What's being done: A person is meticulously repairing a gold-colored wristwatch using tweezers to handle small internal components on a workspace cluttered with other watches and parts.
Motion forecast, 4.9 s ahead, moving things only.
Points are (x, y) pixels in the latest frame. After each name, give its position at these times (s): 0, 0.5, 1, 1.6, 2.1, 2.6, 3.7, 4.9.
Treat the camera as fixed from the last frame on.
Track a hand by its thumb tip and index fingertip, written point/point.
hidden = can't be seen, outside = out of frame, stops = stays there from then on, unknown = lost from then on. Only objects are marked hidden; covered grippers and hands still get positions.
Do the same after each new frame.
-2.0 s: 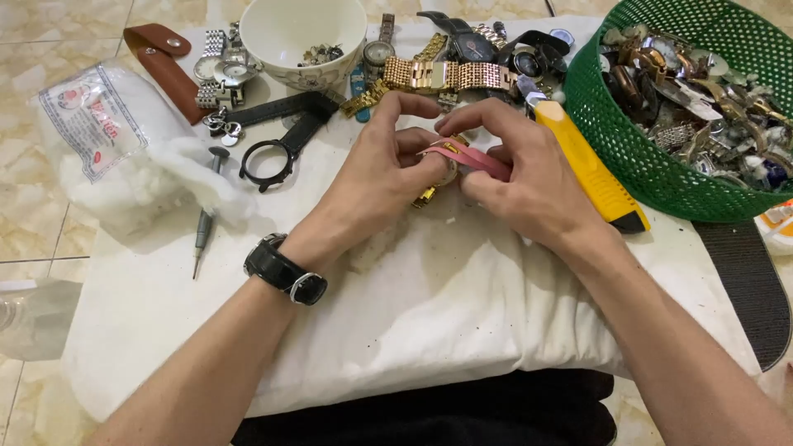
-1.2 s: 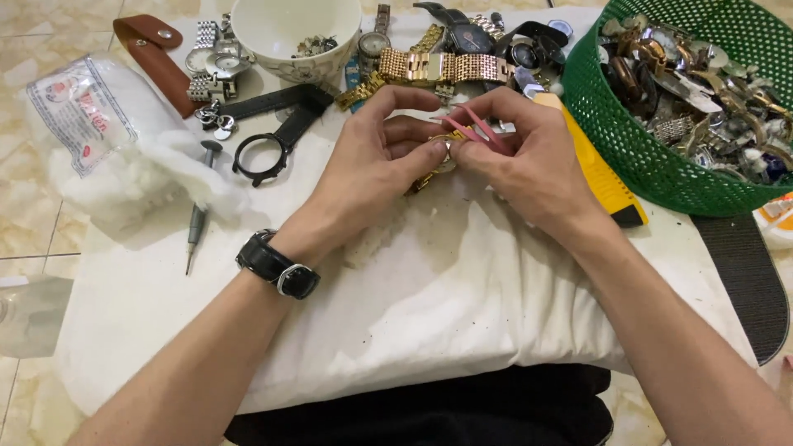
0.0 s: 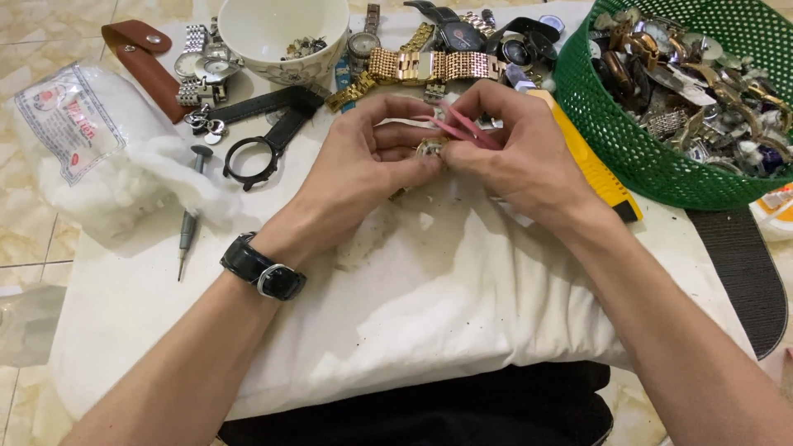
gold wristwatch: (430, 152) (439, 159) (436, 159) (443, 152) (448, 161) (445, 155) (425, 122) (421, 121)
pink curved tweezers: (471, 130) (491, 119) (489, 119) (493, 115) (496, 113) (511, 126) (493, 126) (484, 136)
left hand: (431, 171)/(433, 114) (439, 162)/(448, 144) (434, 153)/(445, 142) (439, 150)/(448, 137) (443, 163)/(451, 144) (444, 154)/(451, 159) (423, 119)/(436, 100) (420, 122)/(427, 112)
right hand: (453, 153)/(447, 134) (453, 153)/(466, 137) (454, 156)/(465, 141) (467, 132)/(471, 126) (477, 126)/(475, 123) (485, 116)/(479, 113) (479, 134)/(472, 112) (477, 138)/(471, 126)

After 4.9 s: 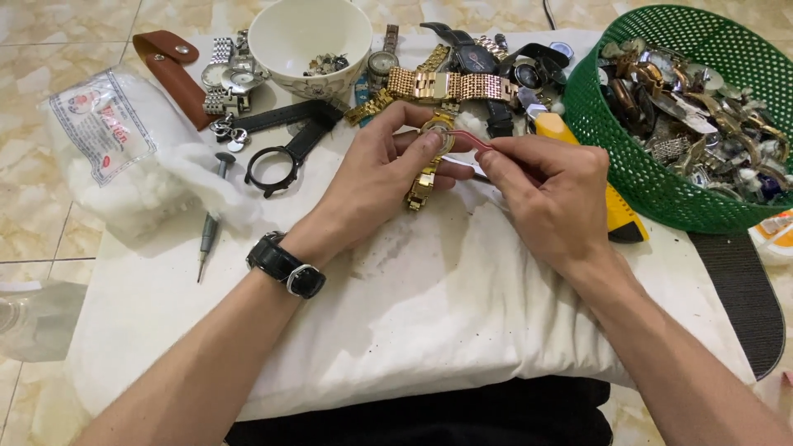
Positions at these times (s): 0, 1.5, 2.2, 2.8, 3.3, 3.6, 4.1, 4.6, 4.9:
gold wristwatch: (436, 138) (432, 146) (435, 137) (436, 131) (438, 134) (429, 130) (409, 119) stops
left hand: (436, 138)/(442, 129) (433, 143)/(448, 138) (436, 139)/(438, 117) (437, 138)/(437, 115) (441, 144)/(431, 125) (432, 138)/(422, 120) (411, 117)/(401, 106) stops

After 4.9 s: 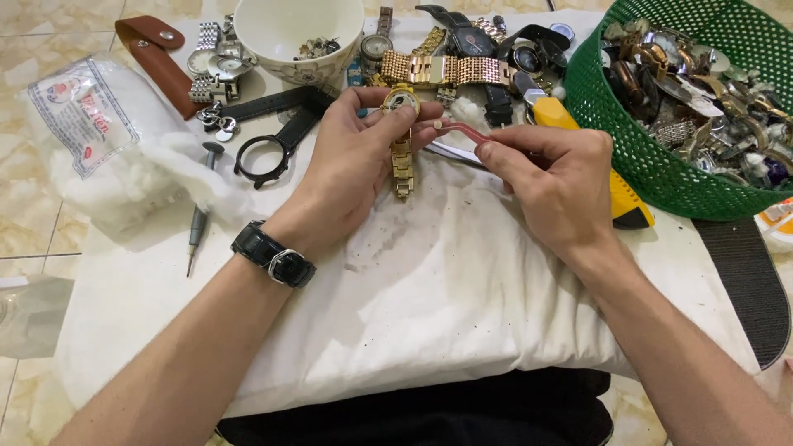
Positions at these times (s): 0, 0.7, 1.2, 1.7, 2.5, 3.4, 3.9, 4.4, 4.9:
gold wristwatch: (400, 107) (431, 125) (435, 130) (435, 130) (428, 140) (425, 127) stops
left hand: (400, 108)/(391, 94) (426, 134)/(434, 105) (433, 139)/(440, 113) (433, 139)/(438, 109) (426, 125)/(440, 128) (420, 118)/(435, 108) (423, 120)/(438, 106) (423, 121)/(437, 110) (427, 127)/(440, 107)
right hand: (489, 148)/(482, 134) (488, 140)/(483, 129) (487, 144)/(479, 130) (485, 145)/(476, 131) (477, 153)/(465, 140) (490, 137)/(489, 121) (484, 144)/(479, 124) (480, 150)/(471, 129) (478, 146)/(470, 128)

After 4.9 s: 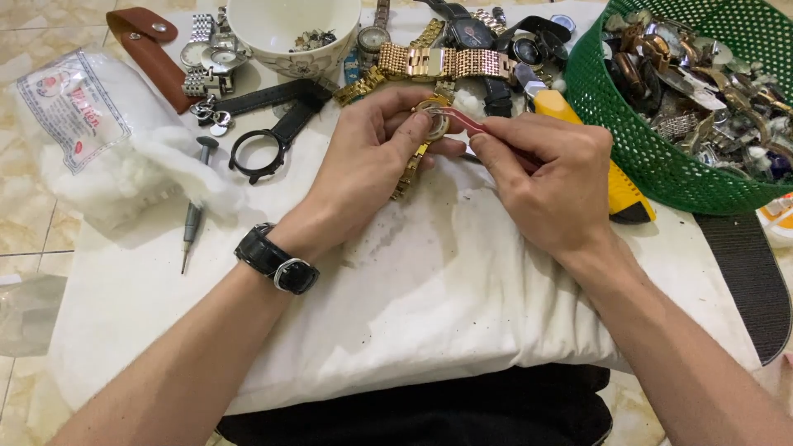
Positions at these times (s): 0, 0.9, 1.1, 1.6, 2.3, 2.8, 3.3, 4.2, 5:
pink curved tweezers: (492, 135) (491, 137) (494, 139) (508, 133) (506, 134) (507, 135) (506, 134) (506, 137) (513, 131)
left hand: (427, 120)/(441, 100) (437, 133)/(443, 101) (444, 137)/(449, 108) (450, 142)/(454, 113) (450, 143)/(456, 116) (446, 142)/(455, 116) (448, 143)/(453, 113) (446, 139)/(451, 116) (446, 133)/(451, 113)
right hand: (480, 140)/(471, 121) (486, 141)/(476, 123) (490, 141)/(483, 123) (503, 133)/(491, 124) (499, 138)/(489, 122) (500, 137)/(490, 121) (499, 138)/(489, 122) (498, 139)/(487, 125) (511, 134)/(498, 119)

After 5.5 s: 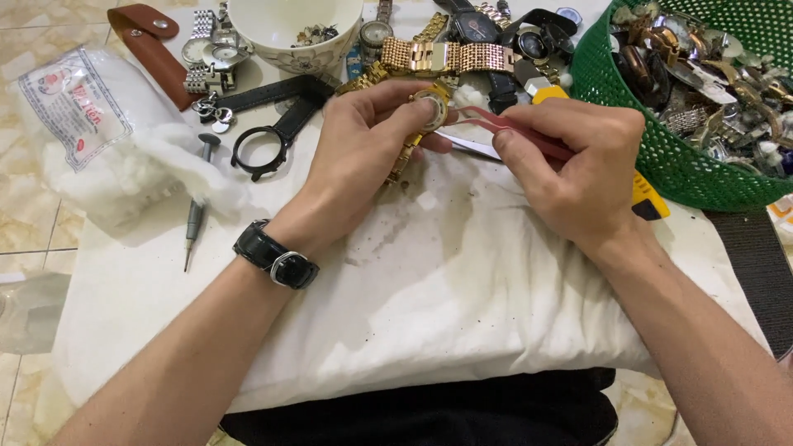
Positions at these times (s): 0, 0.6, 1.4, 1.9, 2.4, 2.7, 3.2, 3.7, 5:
gold wristwatch: (429, 111) (431, 117) (447, 98) (440, 126) (432, 122) (432, 119) (432, 118) (434, 119) (441, 119)
pink curved tweezers: (513, 130) (515, 127) (520, 102) (512, 116) (506, 123) (506, 120) (506, 121) (506, 120) (514, 118)
left hand: (427, 112)/(442, 92) (433, 110)/(446, 96) (427, 108)/(439, 80) (424, 104)/(443, 104) (405, 83)/(446, 96) (406, 106)/(448, 96) (411, 103)/(451, 91) (413, 105)/(453, 92) (426, 111)/(440, 97)
right hand: (506, 135)/(497, 114) (508, 138)/(499, 114) (512, 110)/(508, 94) (498, 121)/(497, 107) (489, 128)/(487, 114) (490, 128)/(488, 113) (493, 128)/(491, 111) stops

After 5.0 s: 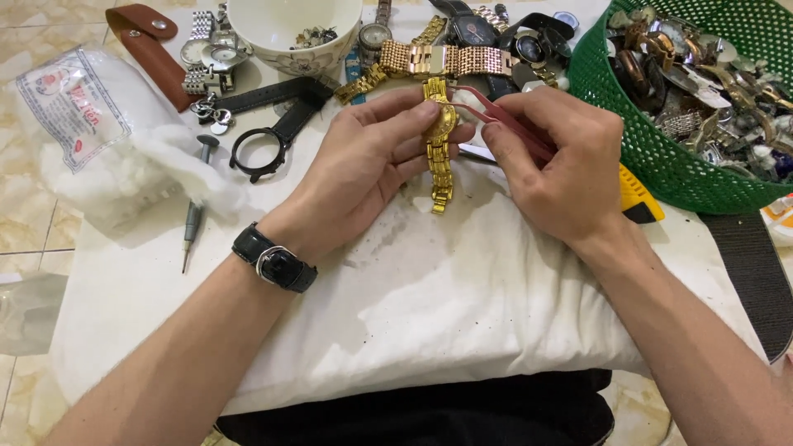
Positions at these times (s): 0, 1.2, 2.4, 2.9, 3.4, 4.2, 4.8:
gold wristwatch: (439, 121) (427, 126) (420, 138) (420, 120) (423, 126) stops
pink curved tweezers: (511, 121) (514, 115) (510, 117) (521, 106) (515, 109) (498, 136) (499, 135)
left hand: (424, 114)/(437, 100) (411, 91)/(473, 103) (417, 129)/(467, 118) (401, 103)/(455, 87) (417, 111)/(440, 80) (393, 84)/(433, 98) (400, 94)/(434, 90)
right hand: (493, 128)/(492, 114) (499, 124)/(496, 107) (500, 122)/(497, 108) (509, 109)/(508, 96) (502, 119)/(503, 107) (486, 145)/(485, 125) (487, 146)/(486, 128)

